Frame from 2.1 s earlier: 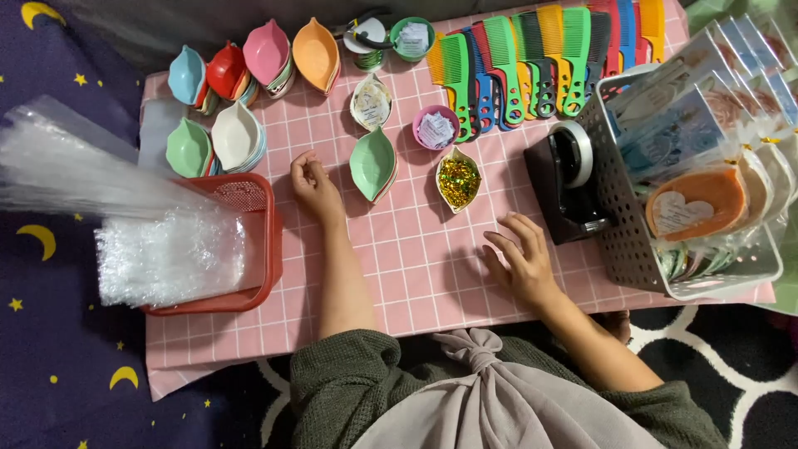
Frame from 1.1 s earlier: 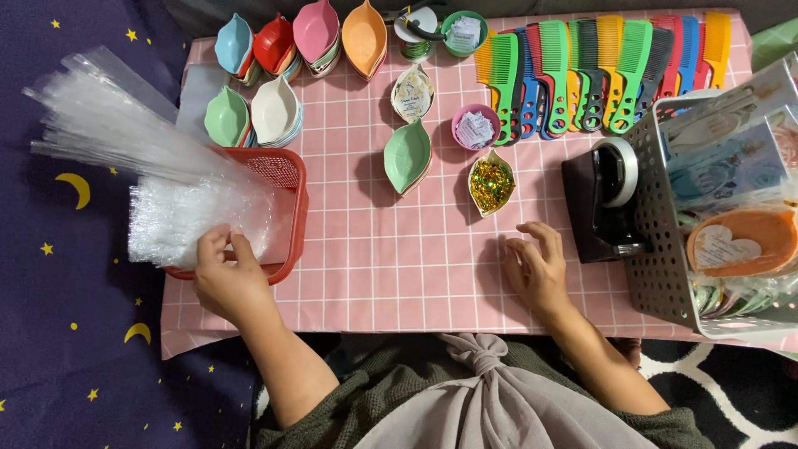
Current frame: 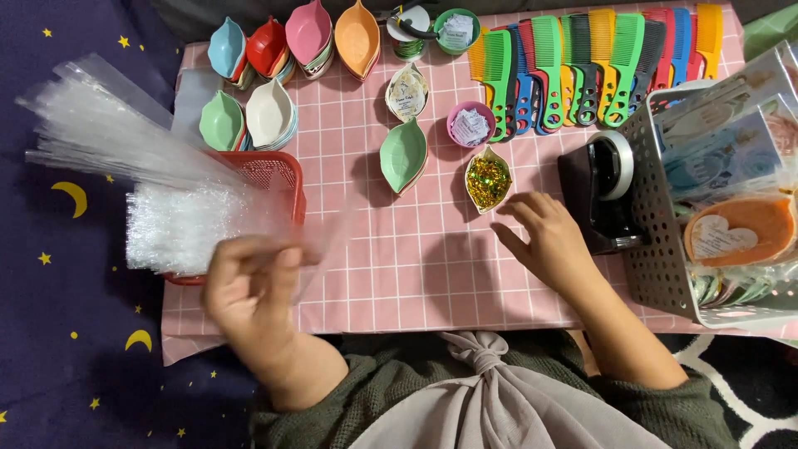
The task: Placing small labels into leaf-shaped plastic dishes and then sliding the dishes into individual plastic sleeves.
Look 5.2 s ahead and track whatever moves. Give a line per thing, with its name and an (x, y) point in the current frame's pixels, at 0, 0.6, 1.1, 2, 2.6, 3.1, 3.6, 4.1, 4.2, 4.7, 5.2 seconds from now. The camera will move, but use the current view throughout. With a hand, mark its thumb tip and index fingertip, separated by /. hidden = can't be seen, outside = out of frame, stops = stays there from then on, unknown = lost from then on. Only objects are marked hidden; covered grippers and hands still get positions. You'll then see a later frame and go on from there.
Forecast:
green leaf-shaped dish: (401, 156) (403, 156) (433, 121) (434, 130) (443, 184) (446, 204) (448, 201) (450, 187) (432, 162) (390, 143) (419, 156)
clear plastic sleeve: (305, 249) (399, 161) (403, 167) (409, 176) (430, 196) (442, 221) (446, 213) (448, 193) (433, 177) (389, 158) (415, 169)
left hand: (302, 249)/(284, 244) (376, 157)/(385, 158) (386, 160)/(393, 157) (399, 162)/(403, 166) (431, 181)/(421, 149) (443, 218)/(439, 203) (441, 232)/(444, 201) (443, 200)/(445, 174) (421, 167)/(422, 147) (361, 142)/(385, 130) (394, 156)/(407, 141)
right hand: (494, 223)/(498, 213) (429, 139)/(428, 134) (457, 102)/(461, 106) (461, 104)/(467, 102) (456, 150)/(448, 144) (459, 171)/(457, 170) (463, 164)/(462, 167) (479, 127)/(474, 124) (497, 108)/(491, 101) (482, 122)/(485, 121) (488, 119)/(488, 119)

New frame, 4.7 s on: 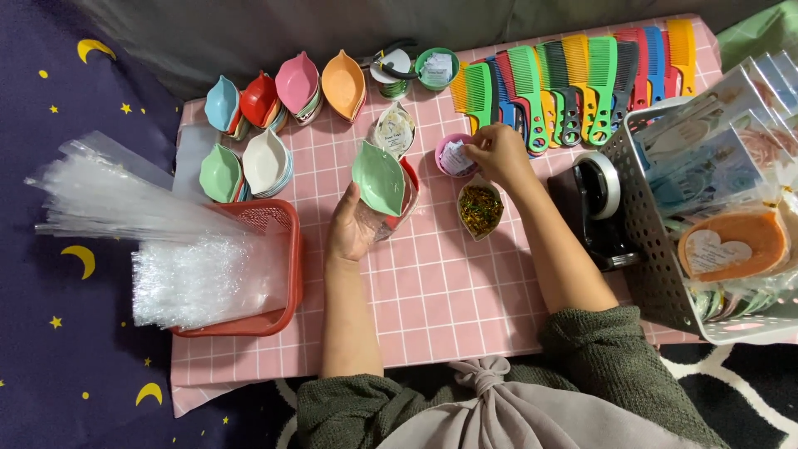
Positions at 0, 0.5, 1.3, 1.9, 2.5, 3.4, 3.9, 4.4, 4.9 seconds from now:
green leaf-shaped dish: (379, 177) (408, 188) (431, 202) (434, 202) (435, 208) (431, 207) (431, 186) (440, 172) (466, 175)
clear plastic sleeve: (379, 192) (406, 201) (426, 205) (431, 206) (430, 211) (430, 207) (431, 181) (439, 172) (461, 171)
small white printed label: hidden (463, 149) (454, 150) (461, 149) (448, 180) (431, 206) (427, 188) (439, 184) (460, 184)
left hand: (351, 179)/(374, 165) (384, 191)/(396, 174) (400, 194)/(415, 177) (400, 187)/(418, 168) (397, 188)/(416, 168) (404, 181)/(409, 168) (387, 157)/(400, 145) (380, 140)/(393, 132) (410, 144)/(424, 130)
right hand: (468, 149)/(470, 147) (473, 145)/(474, 145) (462, 142)/(456, 129) (477, 141)/(467, 134) (453, 171)/(448, 169) (434, 177)/(445, 176) (454, 156)/(455, 152) (497, 120)/(487, 124) (497, 110)/(481, 127)

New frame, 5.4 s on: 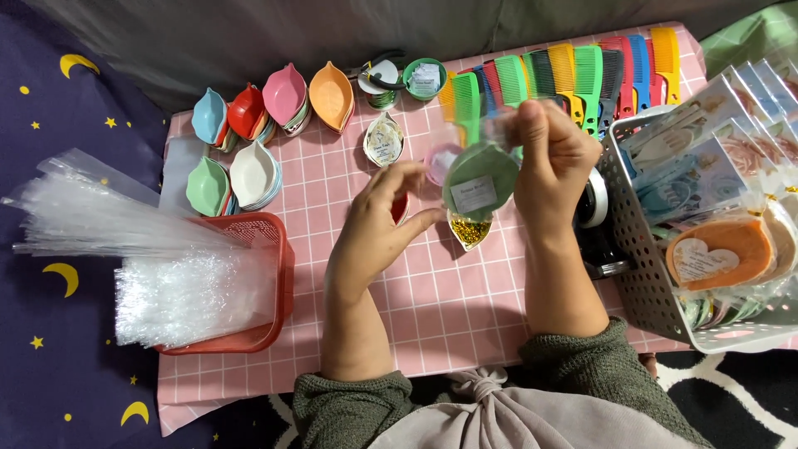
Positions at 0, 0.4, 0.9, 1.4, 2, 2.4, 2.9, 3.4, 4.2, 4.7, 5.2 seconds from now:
green leaf-shaped dish: (480, 181) (437, 192) (428, 188) (431, 190) (452, 204) (445, 200) (460, 201) (449, 213) (447, 199) (448, 214) (451, 214)
clear plastic sleeve: (474, 171) (437, 179) (428, 177) (431, 180) (452, 193) (445, 191) (459, 191) (447, 202) (442, 194) (443, 205) (446, 206)
small white printed label: (474, 193) (438, 202) (428, 199) (435, 202) (452, 215) (443, 212) (459, 213) (449, 224) (447, 209) (446, 227) (446, 228)
left hand: (444, 217)/(428, 169) (404, 153)/(413, 149) (392, 153)/(391, 159) (394, 153)/(388, 161) (425, 166)/(423, 168) (394, 159)/(414, 157) (410, 169)/(416, 163) (390, 168)/(399, 172) (401, 169)/(398, 164) (399, 157)/(405, 161) (403, 160)/(407, 161)
right hand: (521, 99)/(500, 144) (471, 134)/(478, 117) (452, 153)/(457, 149) (455, 154)/(462, 151) (495, 129)/(484, 147) (483, 133)/(471, 149) (515, 121)/(493, 151) (492, 130)/(471, 165) (427, 170)/(452, 169) (434, 161)/(450, 162) (448, 148)/(460, 154)

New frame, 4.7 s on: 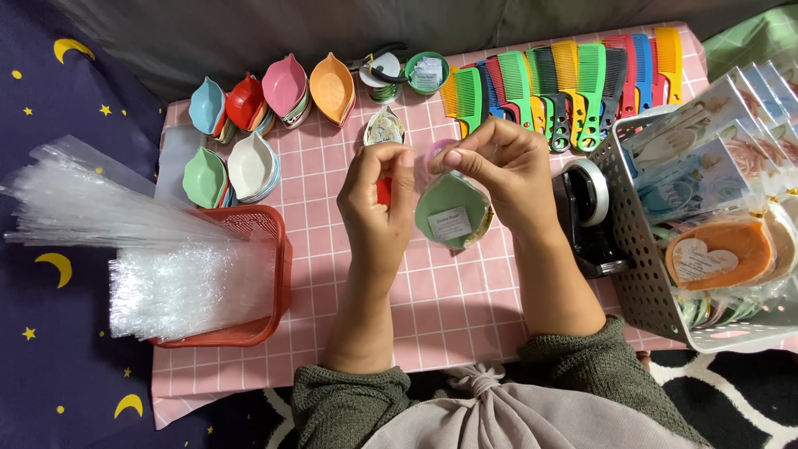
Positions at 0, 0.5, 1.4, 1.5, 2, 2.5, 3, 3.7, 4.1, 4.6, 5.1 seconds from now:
green leaf-shaped dish: (451, 210) (454, 210) (439, 211) (439, 210) (438, 212) (431, 198) stops
clear plastic sleeve: (446, 201) (449, 201) (437, 202) (437, 202) (435, 202) (429, 192) (427, 199) stops
small white printed label: (449, 223) (449, 224) (435, 223) (434, 223) (435, 225) (425, 211) stops
left hand: (403, 150)/(409, 155) (408, 154)/(411, 155) (401, 162)/(404, 157) (403, 166)/(406, 154) (406, 173)/(398, 156) (403, 168)/(398, 160) (394, 158)/(394, 159) (406, 163)/(405, 156) (404, 161)/(402, 158) (395, 157)/(396, 163) (401, 166)/(405, 157)
right hand: (439, 156)/(454, 156) (453, 142)/(465, 149) (427, 157)/(443, 159) (426, 157)/(442, 158) (424, 153)/(436, 149) (429, 162)/(433, 119) (409, 165)/(403, 160) (416, 157)/(404, 152) (413, 164)/(405, 144) (410, 158)/(404, 158) (415, 152)/(406, 152)

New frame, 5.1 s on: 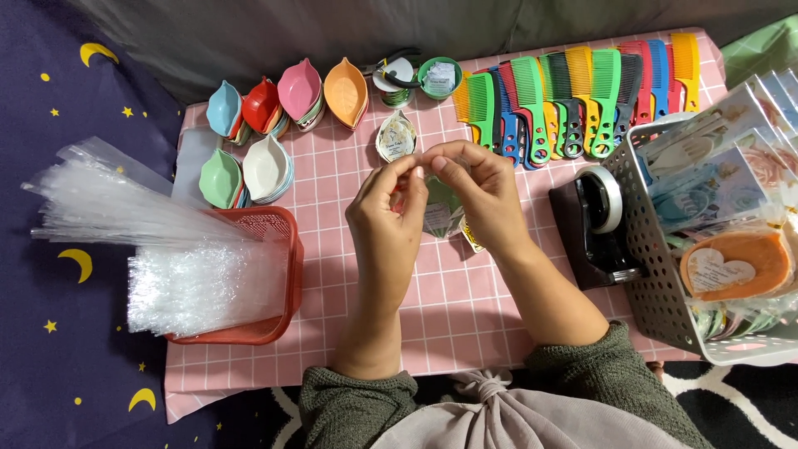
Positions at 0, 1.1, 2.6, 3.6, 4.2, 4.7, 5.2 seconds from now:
left hand: (414, 171)/(418, 162) (411, 163)/(410, 166) (410, 165)/(410, 163) (424, 169)/(417, 163) (414, 167)/(416, 170) (409, 176)/(421, 159) (442, 170)/(465, 157)
right hand: (428, 158)/(419, 158) (424, 161)/(417, 164) (429, 159)/(425, 165) (437, 157)/(419, 171) (429, 169)/(425, 166) (415, 173)/(423, 162) (446, 162)/(449, 154)

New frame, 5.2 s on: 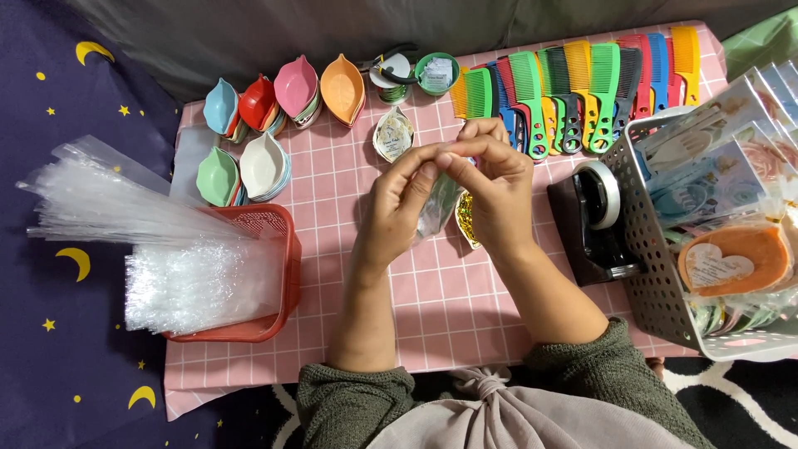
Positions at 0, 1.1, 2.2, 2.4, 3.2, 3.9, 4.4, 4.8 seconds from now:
green leaf-shaped dish: (436, 200) (433, 266) (429, 268) (429, 269) (428, 270) (436, 273) stops
clear plastic sleeve: (434, 206) (435, 274) (430, 272) (430, 272) (429, 272) (438, 277) stops
left hand: (435, 164)/(458, 151) (410, 231)/(421, 233) (405, 233)/(415, 238) stops
right hand: (440, 157)/(444, 149) (451, 264)/(447, 251) (431, 301)/(423, 267) (431, 300)/(422, 267) (442, 307)/(425, 278) (465, 235)/(473, 222) (476, 221)/(477, 219) (475, 216)/(480, 212)

